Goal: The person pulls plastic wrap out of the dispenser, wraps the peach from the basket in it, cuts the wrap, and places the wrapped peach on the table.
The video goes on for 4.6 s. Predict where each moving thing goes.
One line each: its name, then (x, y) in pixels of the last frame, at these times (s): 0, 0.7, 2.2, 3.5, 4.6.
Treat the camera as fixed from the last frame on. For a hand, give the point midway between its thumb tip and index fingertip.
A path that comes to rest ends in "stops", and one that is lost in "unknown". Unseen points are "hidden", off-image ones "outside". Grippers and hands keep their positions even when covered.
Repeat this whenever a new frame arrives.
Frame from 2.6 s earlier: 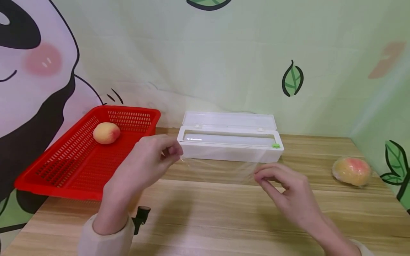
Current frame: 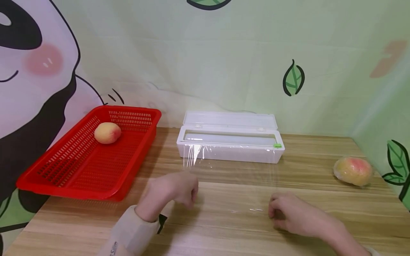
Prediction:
left hand: (188, 199) (190, 200) (187, 196) (183, 150) (142, 121)
right hand: (263, 215) (266, 211) (269, 195) (268, 153) (265, 153)

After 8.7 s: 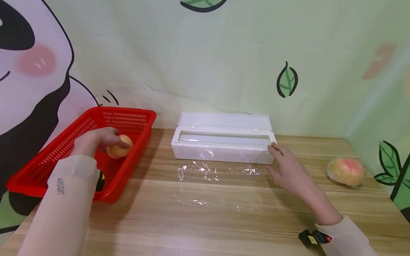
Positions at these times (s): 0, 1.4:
yellow-pink peach: (119, 146) (144, 120)
left hand: (130, 142) (150, 116)

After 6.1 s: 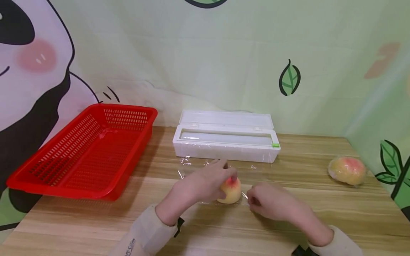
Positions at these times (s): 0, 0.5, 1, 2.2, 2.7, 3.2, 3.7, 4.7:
yellow-pink peach: (229, 190) (231, 186) (233, 183) (231, 173) (230, 170) (228, 169) (228, 167) (228, 160)
clear plastic wrap sheet: (239, 179) (235, 172) (236, 170) (233, 164) (232, 161) (231, 161) (231, 159) (228, 156)
left hand: (225, 185) (228, 186) (226, 180) (225, 171) (227, 166) (222, 168) (222, 161) (221, 150)
right hand: (246, 200) (246, 192) (245, 186) (232, 189) (229, 182) (228, 178) (229, 173) (229, 163)

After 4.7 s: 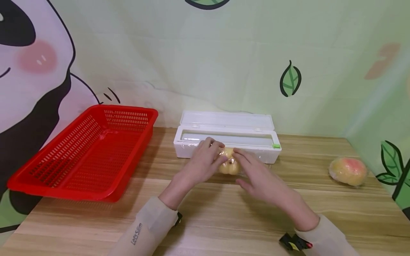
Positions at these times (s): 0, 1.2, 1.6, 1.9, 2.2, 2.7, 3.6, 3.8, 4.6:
yellow-pink peach: (229, 161) (229, 157) (230, 154) (230, 152) (230, 151) (228, 148) (227, 145) (225, 144) (226, 140)
clear plastic wrap sheet: (229, 156) (229, 154) (230, 152) (230, 151) (230, 149) (227, 146) (225, 143) (222, 142) (217, 138)
left hand: (222, 151) (225, 150) (223, 154) (222, 149) (222, 148) (222, 143) (219, 141) (218, 139) (199, 133)
right hand: (230, 164) (228, 158) (229, 152) (231, 149) (233, 148) (225, 153) (224, 147) (222, 149) (224, 141)

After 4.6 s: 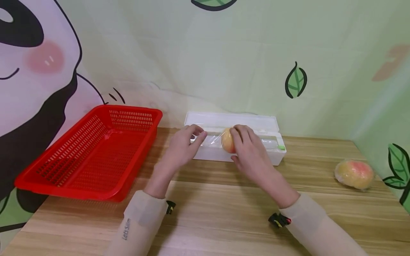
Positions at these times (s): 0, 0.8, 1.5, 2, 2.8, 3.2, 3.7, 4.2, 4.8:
yellow-pink peach: (231, 141) (231, 138) (230, 136) (230, 135) (231, 127) (232, 126) stops
clear plastic wrap sheet: (222, 139) (220, 136) (219, 136) (218, 133) (220, 127) stops
left hand: (204, 134) (194, 130) (190, 140) stops
right hand: (228, 142) (227, 139) (227, 135) (227, 134) (228, 127) stops

